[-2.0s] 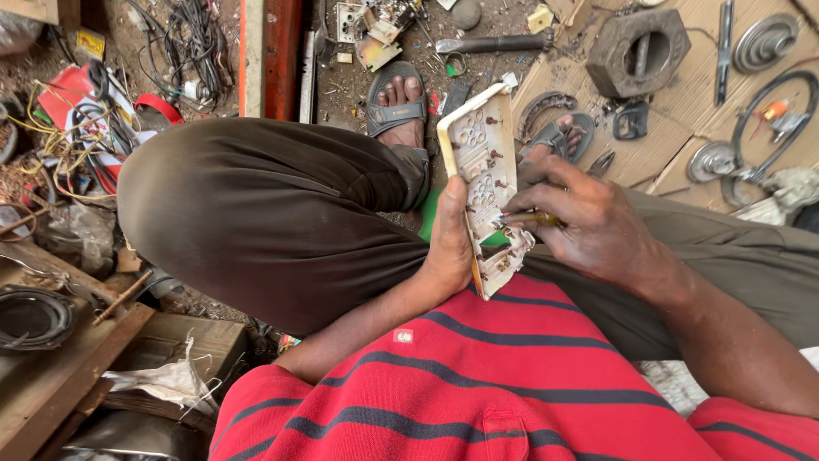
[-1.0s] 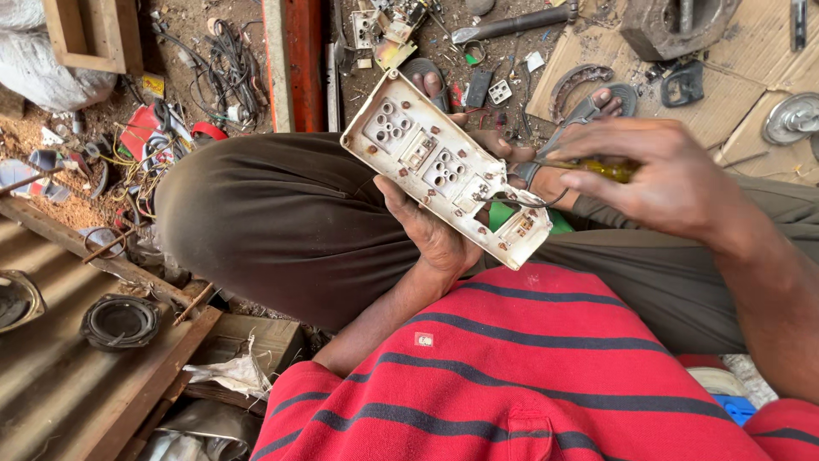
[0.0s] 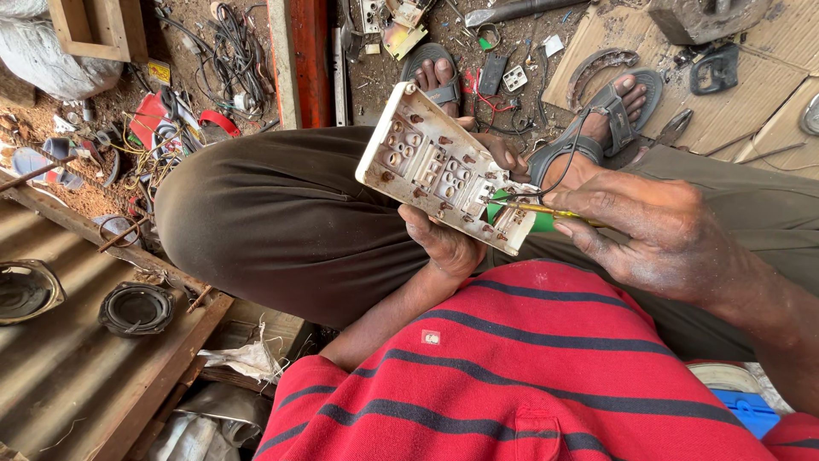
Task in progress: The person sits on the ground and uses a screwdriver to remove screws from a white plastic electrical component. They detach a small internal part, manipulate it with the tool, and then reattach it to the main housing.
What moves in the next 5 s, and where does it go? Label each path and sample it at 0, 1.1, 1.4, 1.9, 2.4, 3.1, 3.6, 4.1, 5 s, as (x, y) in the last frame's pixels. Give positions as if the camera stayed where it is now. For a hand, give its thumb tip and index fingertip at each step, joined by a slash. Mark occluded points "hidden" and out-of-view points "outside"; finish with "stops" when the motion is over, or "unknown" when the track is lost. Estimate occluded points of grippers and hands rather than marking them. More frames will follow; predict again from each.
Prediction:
white plastic switchboard panel: (444, 172) (464, 173) (467, 173) (470, 167) (468, 163) (421, 152) (485, 167) (511, 156) (518, 148)
yellow-handled screwdriver: (557, 211) (541, 211) (550, 212) (559, 211) (564, 198) (611, 167) (524, 217) (543, 200) (551, 200)
short black wire: (563, 173) (527, 191) (531, 191) (534, 187) hidden hidden hidden hidden hidden
left hand: (396, 215)/(467, 127) (447, 228)/(484, 130) (448, 227)/(481, 127) (449, 217)/(484, 126) (423, 190)/(488, 126) (358, 176)/(440, 116) (423, 165)/(480, 107) (459, 140)/(536, 118) (462, 135)/(537, 111)
right hand: (566, 231)/(558, 205) (571, 234)/(564, 207) (572, 242)/(567, 206) (575, 241)/(573, 201) (578, 220)/(577, 194) (574, 183)/(583, 161) (538, 227)/(528, 200) (535, 210)/(527, 191) (535, 209)/(532, 187)

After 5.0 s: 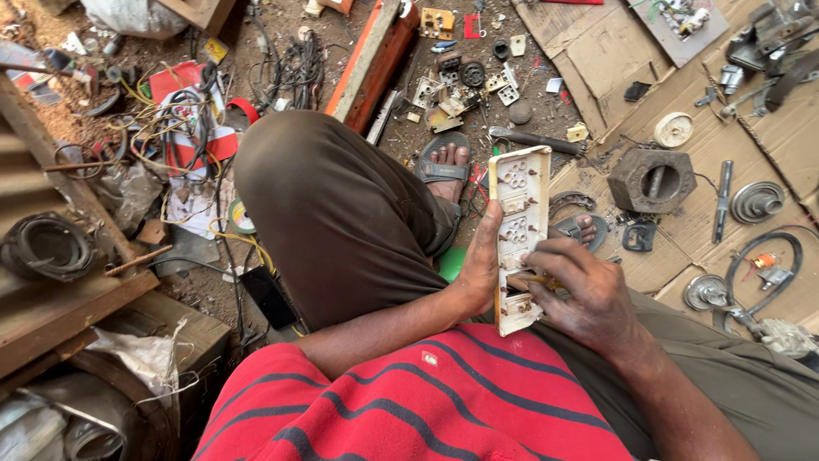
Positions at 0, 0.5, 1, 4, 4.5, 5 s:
white plastic switchboard panel: (520, 236) (523, 237) (522, 235) (638, 210) (572, 238) (540, 216)
yellow-handled screwdriver: (543, 278) (536, 284) (542, 287) (713, 288) (631, 316) (636, 321)
right hand: (526, 283)/(533, 262) (536, 288)/(530, 265) (524, 293)/(532, 268) (686, 303)/(681, 261) (617, 325)/(599, 282) (616, 320)/(619, 283)

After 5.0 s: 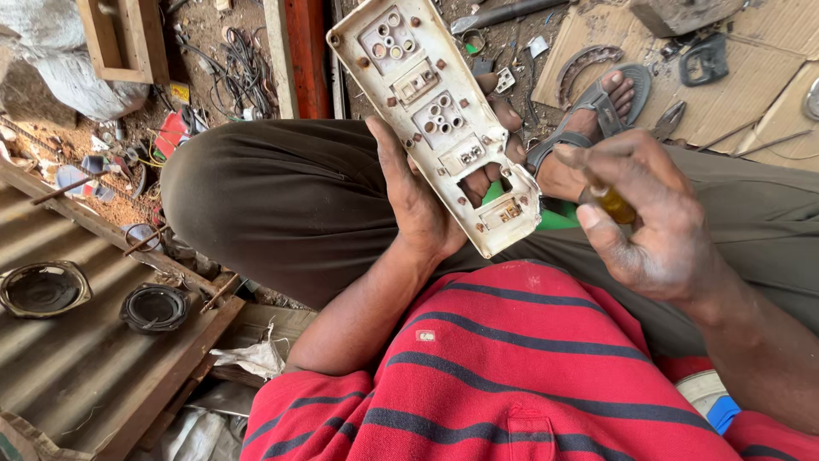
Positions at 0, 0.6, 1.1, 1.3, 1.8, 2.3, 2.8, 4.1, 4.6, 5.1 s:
white plastic switchboard panel: (435, 122) (445, 128) (454, 187) (450, 199) (478, 229) (456, 242) (459, 228) (443, 200) (441, 202) (442, 210)
yellow-handled screwdriver: (607, 196) (551, 207) (545, 208) (539, 212) (557, 223) (540, 224) (537, 220) (554, 231) stops
left hand: (358, 124)/(478, 93) (385, 169)/(498, 113) (446, 232)/(472, 197) (449, 239)/(481, 165) (518, 199)/(512, 143) (489, 207)/(502, 155) (478, 265)/(506, 149) (484, 201)/(508, 144) (469, 250)/(495, 147) (471, 250)/(492, 156)
right hand: (583, 203)/(571, 156) (561, 224)/(564, 200) (555, 230)/(557, 198) (548, 234)/(549, 201) (549, 237)/(537, 208) (550, 239)/(533, 217) (557, 250)/(533, 212) (571, 258)/(571, 216) (565, 255)/(564, 213) (566, 257)/(570, 216)

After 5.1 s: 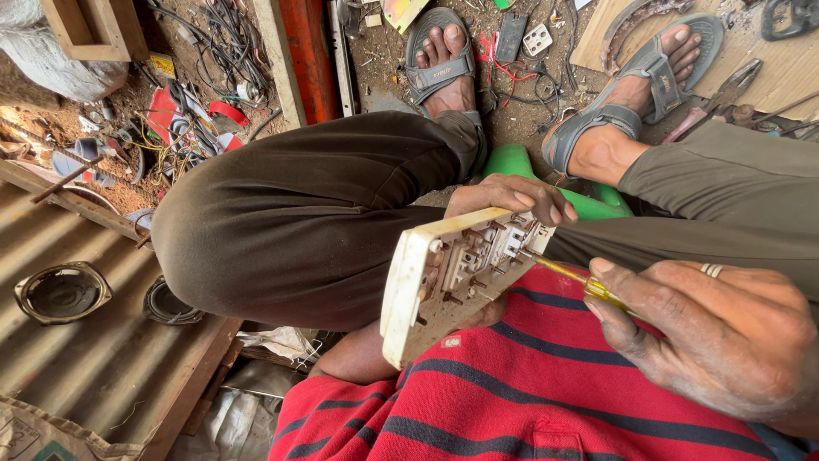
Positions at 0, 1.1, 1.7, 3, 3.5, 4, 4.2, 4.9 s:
white plastic switchboard panel: (461, 271) (485, 221) (487, 236) (490, 183) (488, 180) (490, 176) (494, 175) (486, 173)
yellow-handled screwdriver: (589, 283) (553, 244) (585, 258) (573, 240) (573, 243) (599, 257) (580, 243) (574, 249)
left hand: (494, 321)/(516, 201) (457, 278)/(532, 193) (483, 250)/(542, 191) (428, 206)/(487, 133) (425, 199)/(482, 120) (427, 197)/(480, 120) (430, 194)/(485, 121) (420, 191)/(503, 121)
right hand: (600, 306)/(607, 268) (634, 285)/(580, 238) (595, 292)/(598, 232) (591, 265)/(591, 234) (602, 280)/(586, 252) (607, 298)/(593, 261) (598, 273)/(596, 240) (592, 292)/(599, 253)

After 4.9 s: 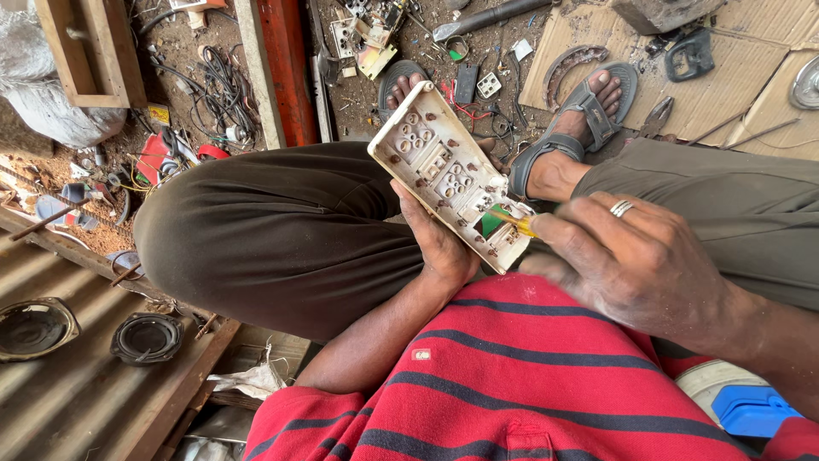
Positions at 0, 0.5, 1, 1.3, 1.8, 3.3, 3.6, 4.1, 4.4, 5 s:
white plastic switchboard panel: (448, 177) (458, 177) (484, 183) (542, 183) (514, 183) (421, 165) (388, 157) (380, 164) (369, 170) (329, 196)
yellow-handled screwdriver: (522, 225) (629, 231) (537, 236) (612, 183) (593, 202) (651, 117) (632, 117) (627, 115) (607, 69) outside
tiny metal terminal with screw: hidden hidden hidden hidden hidden (594, 117) (575, 110) (588, 89) (564, 56) hidden
left hand: (390, 190)/(460, 135) (393, 177)/(467, 139) (424, 174)/(504, 155) (419, 162)/(516, 148) (498, 199)/(523, 149) (389, 187)/(447, 116) (346, 185)/(401, 101) (339, 193)/(399, 104) (324, 202)/(412, 128) (274, 207)/(344, 130)
right hand: (542, 267)/(541, 223) (592, 240)/(591, 227) (528, 229)/(505, 214) (571, 198)/(561, 184) (552, 207)/(546, 192) (603, 130)/(592, 112) (582, 113)/(584, 104) (591, 93)/(590, 82) (562, 62)/(574, 53) outside

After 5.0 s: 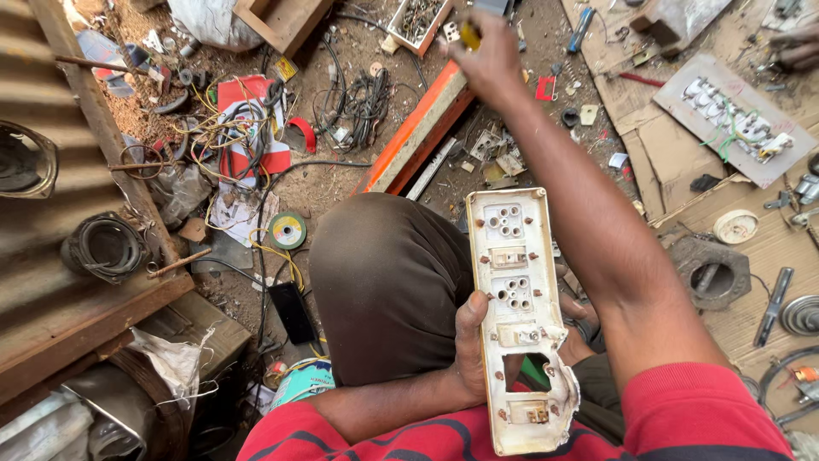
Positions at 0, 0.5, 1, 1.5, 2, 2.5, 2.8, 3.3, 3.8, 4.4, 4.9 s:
white plastic switchboard panel: (518, 318) (558, 302) (572, 327) (586, 341) (685, 339) (643, 254) (616, 277) stops
yellow-handled screwdriver: (468, 35) (743, 222) (743, 458) (634, 379) (646, 336) (654, 305) (658, 290) (668, 394) (679, 405) (672, 458) (669, 458)
small white rocker switch piece: hidden hidden hidden hidden (573, 368) (587, 351) (590, 372) (621, 397) (625, 405) (612, 395) (616, 409)
left hand: (473, 295)/(554, 275) (512, 285)/(588, 287) (534, 310)/(601, 317) (584, 355)/(576, 322) (544, 296)/(620, 309) (594, 343)/(607, 312) (601, 373)/(626, 313) (613, 372)/(643, 345) (617, 398)/(625, 389) (612, 400)/(617, 381) (614, 414)/(625, 396)
right hand: (443, 47)/(457, 28) (714, 221)/(708, 216) outside (585, 443)/(615, 375) (714, 431)/(688, 379) (631, 297)/(647, 285) (635, 302)/(633, 288) (615, 405)/(634, 384) (644, 422)/(654, 392) (669, 459)/(657, 434) (666, 460)/(651, 439)

